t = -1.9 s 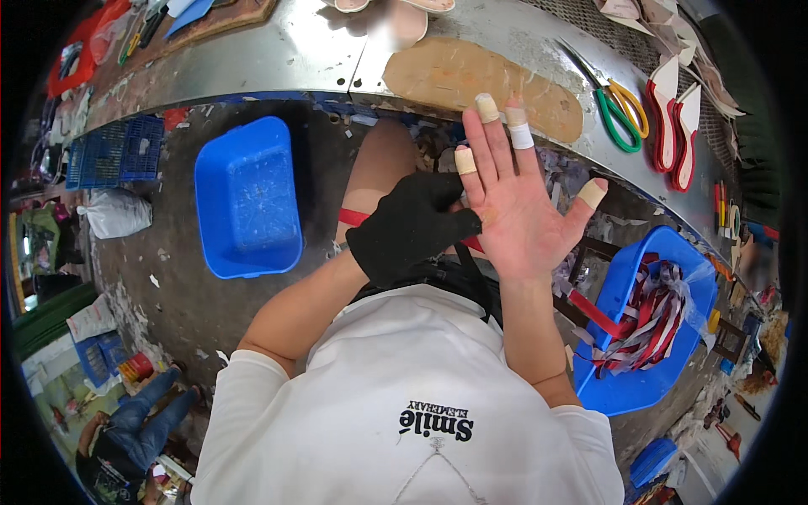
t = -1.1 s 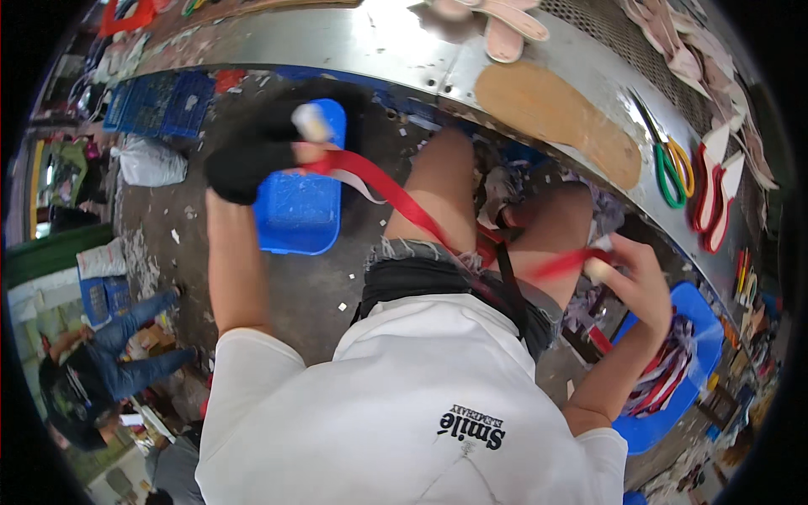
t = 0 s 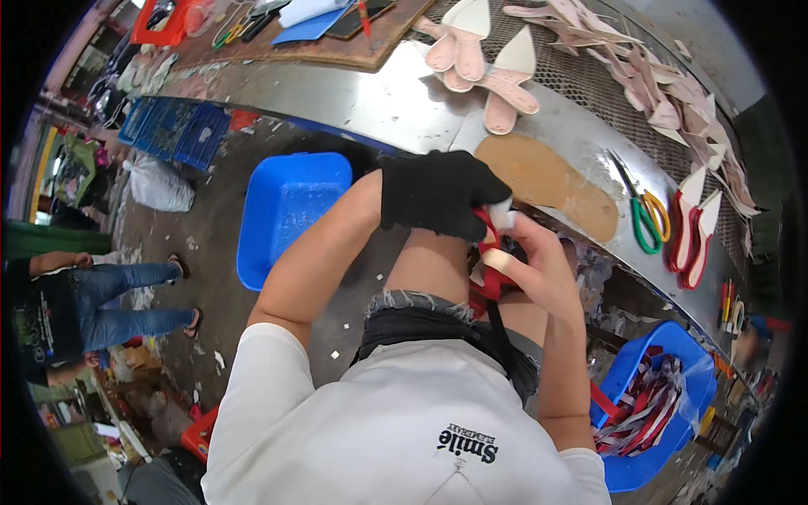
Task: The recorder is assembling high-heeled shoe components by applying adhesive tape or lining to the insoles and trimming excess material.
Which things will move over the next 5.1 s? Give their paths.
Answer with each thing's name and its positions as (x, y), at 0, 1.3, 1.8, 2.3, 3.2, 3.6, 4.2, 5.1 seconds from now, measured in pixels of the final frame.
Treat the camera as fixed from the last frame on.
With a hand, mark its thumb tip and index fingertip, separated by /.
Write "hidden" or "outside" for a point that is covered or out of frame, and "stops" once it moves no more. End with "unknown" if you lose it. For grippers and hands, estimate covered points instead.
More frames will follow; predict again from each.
red satin binding strip: (489, 236) (508, 247) (510, 244) (518, 250) (466, 175) (460, 166) (523, 229) (537, 263)
green and yellow handled scissors: (640, 205) (607, 268) (554, 300) (551, 303) (652, 203) stops
pink insole with pointed white toe: (470, 35) (470, 35) (470, 35) (470, 35) (470, 35) (447, 12) (522, 130) (537, 134)
left hand: (472, 230)/(482, 211) (494, 236)/(509, 221) (506, 257)/(510, 218) (507, 260)/(509, 226) (465, 125)/(464, 115) (449, 89)/(445, 80) (512, 195)/(511, 179) (509, 136)/(516, 109)
right hand: (493, 254)/(496, 225) (593, 284)/(609, 260) (543, 325)/(565, 309) (541, 321)/(559, 307) (569, 122)/(574, 123) (461, 55)/(491, 51) (571, 211)/(577, 174) (572, 203)/(573, 192)

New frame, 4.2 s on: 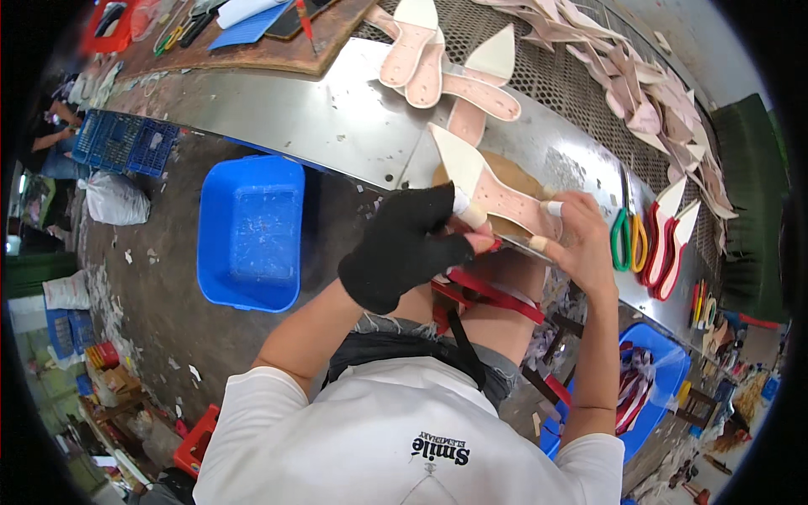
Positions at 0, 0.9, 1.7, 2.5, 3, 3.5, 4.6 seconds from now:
red satin binding strip: (486, 288) (501, 301) (491, 257) (512, 248) (524, 201) (536, 209) (540, 225)
pink insole with pointed white toe: (492, 189) (504, 189) (496, 194) (504, 195) (507, 201) (523, 216) (528, 227)
left hand: (475, 249)/(474, 230) (473, 166)/(483, 135) (484, 172)/(483, 148) (485, 171)/(495, 158) (494, 182)/(506, 177) (511, 196)/(524, 181) (506, 214)/(522, 205)
right hand: (540, 243)/(548, 202) (540, 236)/(543, 224) (512, 178)/(517, 170) (514, 174)/(516, 167) (519, 199)/(523, 195) (554, 215)/(556, 207) (553, 238)/(562, 226)

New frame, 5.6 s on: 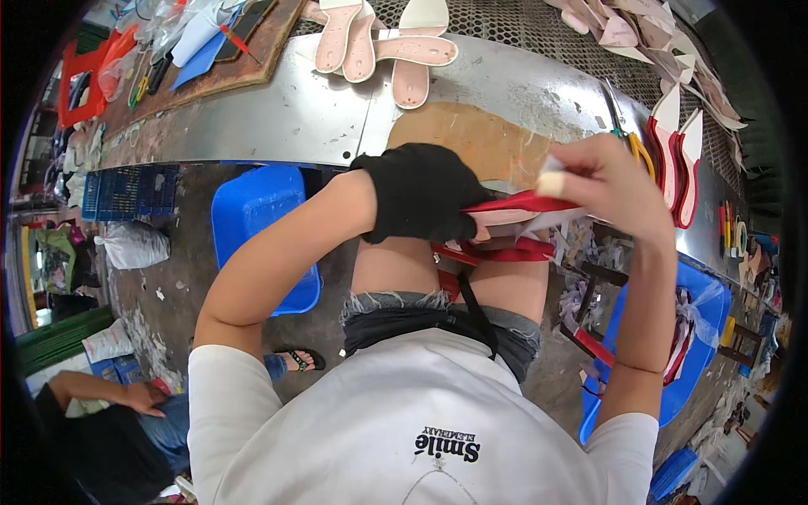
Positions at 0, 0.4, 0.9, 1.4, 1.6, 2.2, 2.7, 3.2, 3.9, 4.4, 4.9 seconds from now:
red satin binding strip: (520, 202) (534, 184) (494, 157) (493, 145) (481, 168) (488, 179) (475, 185) (425, 139) (518, 256) stops
green and yellow handled scissors: (622, 134) (622, 134) (622, 134) (622, 134) (622, 134) (622, 134) (626, 147) (478, 257) (572, 144) stops
pink insole with pointed white toe: (480, 222) (417, 235) (451, 182) (462, 187) (454, 190) (443, 176) (437, 211) (395, 173) (445, 178) (465, 182) (496, 169)
left hand: (471, 230)/(467, 205) (444, 246)/(445, 230) (453, 143)/(454, 116) (457, 120)/(463, 108) (476, 169)/(487, 145) (471, 152)/(464, 135) (436, 156)/(469, 176) (369, 136)/(399, 136) (415, 135)/(453, 136) (474, 152)/(485, 158) (476, 195)/(468, 178)
right hand: (538, 190)/(551, 195) (582, 208)/(572, 205) (500, 201)/(505, 188) (492, 184)/(498, 170) (496, 180)/(497, 152) (504, 199)/(498, 179) (633, 168)/(643, 157) (462, 298)/(474, 267) (593, 158)/(598, 146) (510, 167)/(500, 174) (513, 176)/(513, 180)

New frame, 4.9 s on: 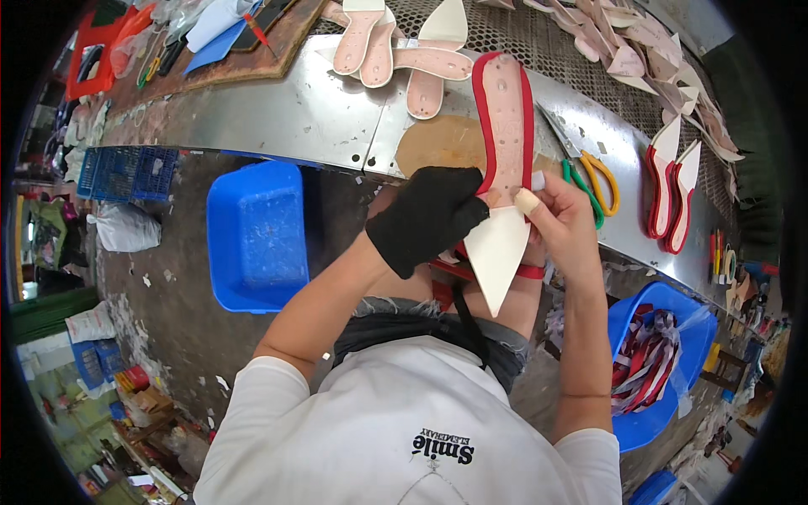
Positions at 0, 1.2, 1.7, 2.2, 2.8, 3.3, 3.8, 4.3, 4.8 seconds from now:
red satin binding strip: (525, 270) (525, 270) (525, 270) (525, 270) (525, 270) (525, 270) (525, 270) (525, 270) (462, 201)
pink insole with pointed white toe: (502, 187) (501, 241) (499, 263) (494, 211) (509, 207) (507, 206) (508, 198) (510, 174) (664, 157)
left hand: (482, 210)/(475, 192) (500, 244)/(494, 231) (487, 220)/(529, 233) (480, 204)/(490, 165) (495, 244)/(501, 209) (502, 238)/(488, 214) (489, 239)/(490, 218) (490, 203)/(493, 182) (439, 183)/(458, 148)
right hand: (518, 194)/(517, 198) (539, 171)/(542, 165) (544, 162)/(531, 173) (524, 184)/(523, 179) (591, 143)/(579, 141) (534, 141)/(563, 109) (573, 141)/(569, 132) (503, 235)/(508, 223) (649, 172)/(671, 169)

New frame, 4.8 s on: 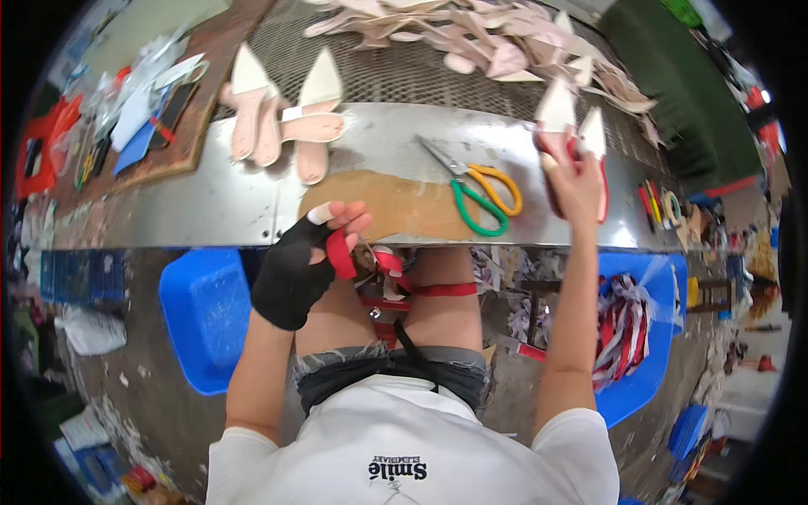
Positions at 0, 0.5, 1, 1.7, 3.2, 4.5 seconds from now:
red satin binding strip: (342, 255) (253, 247) (213, 267) (297, 265) (349, 262) (364, 263)
pink insole with pointed white toe: (555, 141) (566, 159) stops
pink insole with pointed white toe: (249, 101) (249, 101) (249, 101) (250, 95) (351, 214) (367, 188)
left hand: (331, 241)/(341, 206) (180, 207)/(213, 201) (108, 241)/(123, 220) (272, 191)/(269, 194) (336, 259)/(355, 286) (355, 264)/(373, 282)
right hand: (549, 159)/(573, 147) (443, 139)/(447, 127) (326, 300)/(324, 284) (237, 133)/(265, 93) (417, 228)/(414, 204) (394, 170)/(391, 164)

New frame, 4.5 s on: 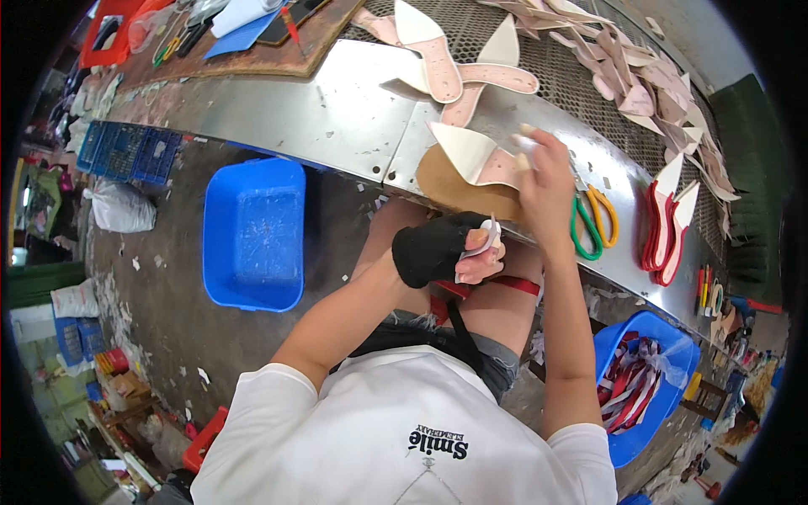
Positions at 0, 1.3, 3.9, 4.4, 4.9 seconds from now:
red satin binding strip: (487, 240) (541, 254) (491, 176) stops
pink insole with pointed white toe: (492, 164) (471, 172) (483, 175) (470, 172) (477, 168)
left hand: (479, 237)/(483, 261) (451, 166)/(457, 140) (459, 154)/(468, 136) (459, 164)/(477, 146) (463, 155)/(480, 144)
right hand: (526, 159)/(524, 152) (562, 202)/(557, 187) (534, 427)/(538, 425) (496, 173)/(510, 167) (531, 202)/(537, 202)

